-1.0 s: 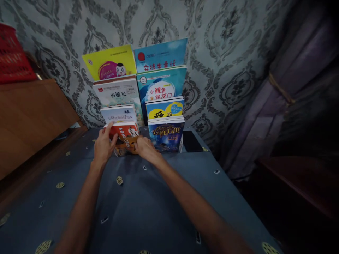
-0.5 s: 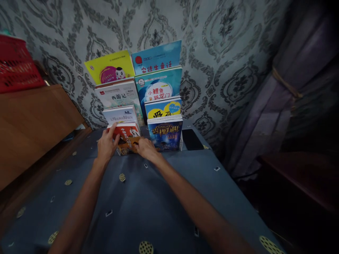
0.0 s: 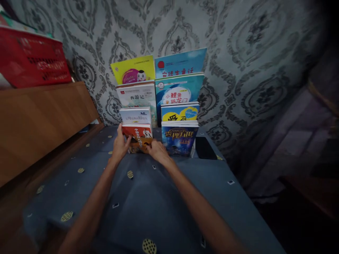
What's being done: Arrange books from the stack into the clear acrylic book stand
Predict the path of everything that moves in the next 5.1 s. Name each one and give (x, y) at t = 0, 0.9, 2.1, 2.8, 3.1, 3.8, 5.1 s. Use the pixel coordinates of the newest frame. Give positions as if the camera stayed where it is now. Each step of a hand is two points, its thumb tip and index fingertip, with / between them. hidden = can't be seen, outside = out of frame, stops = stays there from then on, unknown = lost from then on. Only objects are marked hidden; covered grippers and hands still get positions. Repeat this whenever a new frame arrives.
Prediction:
left hand: (131, 136)/(123, 122) (128, 138)/(129, 134) (128, 138)/(129, 132) (128, 140)/(129, 135) (128, 141)/(129, 135) (128, 140)/(130, 137) (129, 132)/(128, 126)
right hand: (147, 146)/(151, 144) (148, 146)/(152, 144) (151, 146)/(152, 144) (154, 148)/(154, 148) (156, 152)/(154, 152) (153, 150)/(149, 153) (147, 141)/(151, 129)

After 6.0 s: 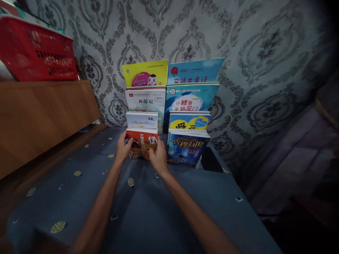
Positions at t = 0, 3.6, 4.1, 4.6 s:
left hand: (132, 137)/(131, 129) (125, 124)/(132, 122) (125, 133)/(129, 129) (126, 140)/(133, 131)

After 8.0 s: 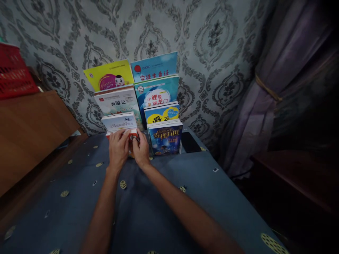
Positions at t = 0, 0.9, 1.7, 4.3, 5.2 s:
left hand: (128, 137)/(131, 131) (109, 143)/(103, 130) (118, 153)/(110, 143) (119, 158)/(118, 146) (116, 147)/(112, 138)
right hand: (134, 139)/(135, 128) (132, 141)/(136, 128) (137, 165)/(137, 149) unknown

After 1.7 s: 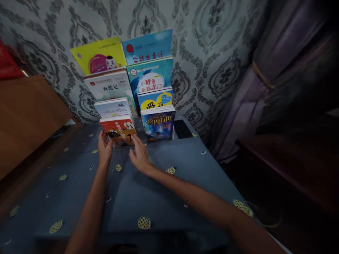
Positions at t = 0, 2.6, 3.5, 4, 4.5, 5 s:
left hand: (113, 140)/(105, 130) (115, 145)/(113, 134) (111, 134)/(107, 125) (111, 135)/(108, 125) (110, 136)/(109, 126) (110, 138)/(110, 128)

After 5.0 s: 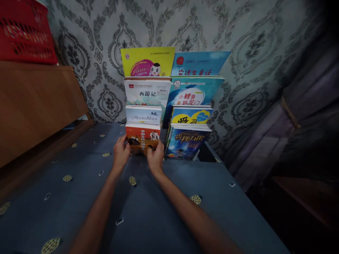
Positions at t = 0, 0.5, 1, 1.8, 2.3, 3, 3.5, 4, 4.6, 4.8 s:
left hand: (128, 144)/(130, 133) (128, 144)/(130, 134) (127, 145)/(131, 135) (127, 146)/(132, 136) (128, 146)/(128, 131) (123, 144)/(125, 137) (127, 144)/(130, 137) (132, 145)/(131, 138) (131, 144)/(125, 133) (136, 146)/(131, 133)
right hand: (150, 148)/(156, 138) (150, 147)/(157, 136) (151, 147)/(156, 136) (152, 144)/(158, 131) (153, 142)/(158, 128) (146, 168)/(143, 157) (143, 172)/(142, 169) (143, 172)/(141, 172) (144, 174)/(137, 173) (145, 179)/(138, 178)

